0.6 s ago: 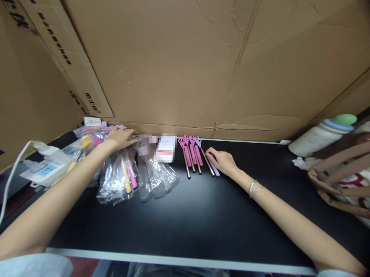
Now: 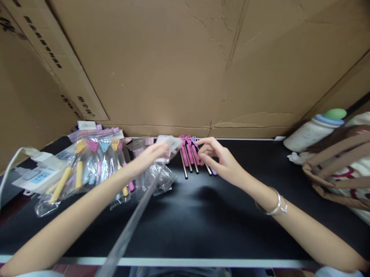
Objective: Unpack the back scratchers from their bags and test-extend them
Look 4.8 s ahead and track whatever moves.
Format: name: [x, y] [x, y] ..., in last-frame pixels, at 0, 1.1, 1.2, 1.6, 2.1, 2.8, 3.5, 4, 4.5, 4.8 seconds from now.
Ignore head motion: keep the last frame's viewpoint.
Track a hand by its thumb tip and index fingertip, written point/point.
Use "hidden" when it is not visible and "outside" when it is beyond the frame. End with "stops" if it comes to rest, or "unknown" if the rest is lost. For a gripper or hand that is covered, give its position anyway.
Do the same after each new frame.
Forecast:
clear plastic bag: [138, 212] [213, 217] [214, 217] [223, 218] [206, 195] [162, 184] [143, 176] stops
purple and white header card: [172, 146] [190, 155] [190, 155] [192, 158] [209, 140] [219, 139] [214, 150] [211, 149] [216, 150] [217, 150]
left hand: [169, 144]/[179, 141] [187, 153]/[196, 155] [187, 154]/[195, 152] [189, 158]/[197, 152] [160, 136]/[172, 135] [166, 180]/[173, 175] [148, 173]/[152, 173] [114, 168]/[119, 158] [139, 178]/[145, 162] [138, 174]/[142, 161]
right hand: [200, 155]/[195, 145] [197, 160]/[197, 157] [197, 158]/[198, 155] [195, 157]/[198, 158] [214, 138]/[214, 140] [223, 140]/[224, 139] [218, 149]/[214, 150] [212, 153]/[210, 151] [212, 153]/[213, 148] [214, 152]/[217, 146]

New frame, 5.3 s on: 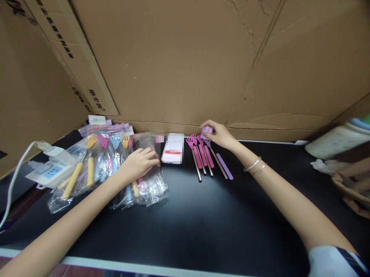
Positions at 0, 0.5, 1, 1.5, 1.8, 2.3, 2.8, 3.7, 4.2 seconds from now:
purple and white header card: [208, 130] [161, 136] [159, 139] stops
blue back scratcher: [116, 152] [116, 152] [116, 152] [116, 152] [116, 152] [152, 146] [197, 144] [194, 158] [217, 178]
blue handle sleeve: hidden hidden hidden hidden hidden [152, 165] [203, 160] [201, 179] [241, 208]
clear bag with purple header: hidden hidden hidden hidden hidden [149, 150] [187, 137] [182, 143] [136, 154]
left hand: [153, 162]/[157, 165] [149, 161]/[155, 163] [150, 159]/[153, 161] [127, 145]/[118, 141] [124, 150]/[113, 156] [147, 128]/[141, 136] [190, 128]/[182, 139] [168, 117]/[160, 108] [127, 126]/[123, 120]
right hand: [208, 134]/[204, 129] [161, 132]/[160, 128] [161, 134]/[157, 133] [165, 134]/[161, 132] [193, 149]/[189, 149] [224, 181]/[218, 180] [209, 175]/[211, 170] [205, 200]/[204, 207] [257, 227]/[257, 252]

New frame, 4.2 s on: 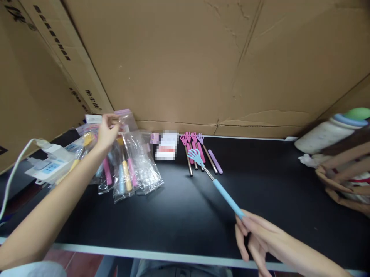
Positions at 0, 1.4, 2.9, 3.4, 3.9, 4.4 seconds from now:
blue back scratcher: [207, 171] hidden [216, 148] [221, 146] [216, 145] [210, 143]
blue handle sleeve: [228, 198] [308, 192] [234, 153] [232, 147] hidden hidden
right hand: [240, 214]/[240, 236] [304, 211]/[294, 206] [224, 150]/[223, 147] [222, 150]/[222, 148] [213, 145]/[212, 144] [209, 144]/[209, 144]

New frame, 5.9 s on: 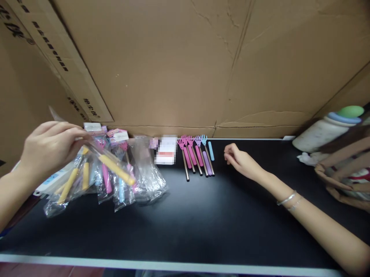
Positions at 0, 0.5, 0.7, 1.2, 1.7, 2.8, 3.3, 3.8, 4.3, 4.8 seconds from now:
yellow back scratcher: [98, 154] [167, 166] [171, 167] [214, 163] [229, 160] [157, 209] [146, 249] [115, 213] [226, 159] [229, 164]
yellow handle sleeve: [117, 170] [194, 172] [198, 173] [256, 161] [266, 162] [207, 211] [205, 252] [316, 187] [244, 151] [249, 151]
clear plastic bag: [98, 152] [176, 162] [179, 163] [163, 163] [151, 170] [147, 159] stops
left hand: [86, 138]/[86, 137] [155, 148]/[156, 149] [162, 151]/[161, 151] [147, 156]/[149, 156] [149, 151]/[155, 153] [191, 216]/[178, 216] [189, 252]/[181, 242] [139, 205]/[141, 199] [239, 171]/[239, 173] [236, 161]/[239, 166]
right hand: [225, 156]/[226, 155] [206, 177]/[202, 173] [212, 176]/[204, 173] [275, 155]/[261, 159] [285, 157]/[275, 160] [224, 217]/[229, 217] [220, 259]/[228, 251] [318, 196]/[312, 194] [249, 156]/[247, 160] [252, 156]/[248, 160]

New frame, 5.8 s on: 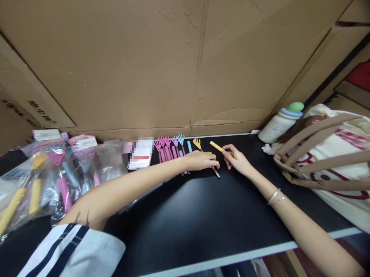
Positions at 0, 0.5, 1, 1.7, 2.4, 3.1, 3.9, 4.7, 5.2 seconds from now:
yellow back scratcher: [207, 158] [196, 157] [182, 154] stops
yellow handle sleeve: [217, 147] [208, 151] [191, 155] [181, 155] stops
clear plastic bag: [111, 165] [111, 165] [111, 165] [117, 186] [147, 202] [189, 218] [169, 218] [125, 231] [99, 237]
purple and white header card: hidden hidden hidden hidden [138, 184] [150, 166] [157, 169] [160, 166] [181, 139]
left hand: [213, 166]/[216, 167] [199, 163]/[202, 165] [178, 156]/[186, 156] [106, 187]/[113, 187] [180, 275]/[182, 270] [146, 174]/[147, 160] [155, 161]/[161, 154] [156, 175]/[158, 163] [127, 171]/[132, 158]
right hand: [222, 152]/[223, 151] [209, 154]/[208, 149] [195, 153]/[193, 148] [200, 145]/[200, 145] [149, 186]/[147, 176] [158, 175]/[154, 161] [161, 171]/[162, 168] [161, 164]/[168, 166] [181, 139]/[182, 143]

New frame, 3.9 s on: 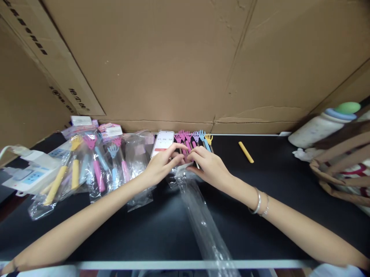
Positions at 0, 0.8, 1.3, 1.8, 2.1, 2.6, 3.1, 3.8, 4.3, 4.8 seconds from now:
yellow handle sleeve: [246, 152] [246, 152] [246, 152] [246, 152] [246, 152] [246, 152] [246, 152] [241, 152] [226, 151] [217, 151]
clear plastic bag: [201, 215] [163, 219] [140, 222] [152, 189] [155, 193] [144, 193] [141, 188] [144, 175] [151, 173] [143, 172]
purple and white header card: [184, 165] [189, 162] [212, 136] [203, 139] [198, 145] [192, 145] [155, 135] [152, 138] stops
left hand: [185, 156]/[188, 150] [185, 171]/[186, 158] [158, 163]/[161, 151] [152, 151]/[156, 138] [171, 181]/[178, 172] [158, 171]/[159, 174] [154, 164]/[157, 164] [130, 177]/[137, 157] [146, 158]/[150, 148] [142, 146]/[146, 143]
right hand: [187, 167]/[188, 164] [192, 160]/[196, 162] [212, 136]/[212, 141] [205, 141]/[206, 140] [201, 147]/[200, 145] [194, 146]/[194, 144] [153, 133]/[153, 130] [234, 143]/[232, 137] [222, 157]/[217, 148] [222, 151]/[216, 148]

